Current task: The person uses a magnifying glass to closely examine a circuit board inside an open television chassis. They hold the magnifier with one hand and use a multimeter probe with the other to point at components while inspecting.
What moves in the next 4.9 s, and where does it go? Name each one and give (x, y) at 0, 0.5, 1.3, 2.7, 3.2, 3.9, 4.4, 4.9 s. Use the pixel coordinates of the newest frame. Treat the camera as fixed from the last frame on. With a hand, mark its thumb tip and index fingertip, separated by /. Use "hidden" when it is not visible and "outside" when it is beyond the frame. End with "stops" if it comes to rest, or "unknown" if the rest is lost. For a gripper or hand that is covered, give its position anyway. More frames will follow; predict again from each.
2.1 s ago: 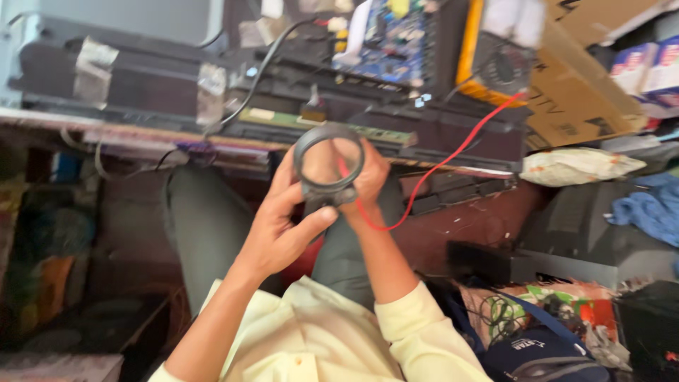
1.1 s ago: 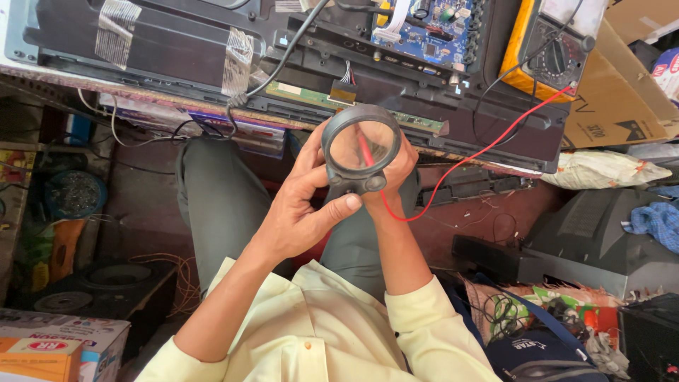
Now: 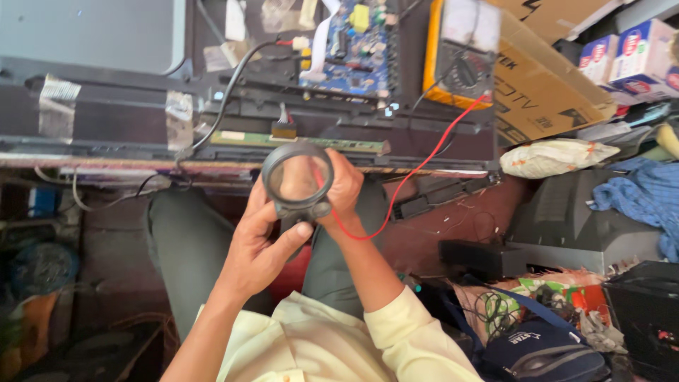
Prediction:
right hand: (309, 162)/(319, 147) (305, 159)/(310, 149) (300, 172)/(310, 150) (296, 168)/(307, 157) (303, 168)/(311, 151) stops

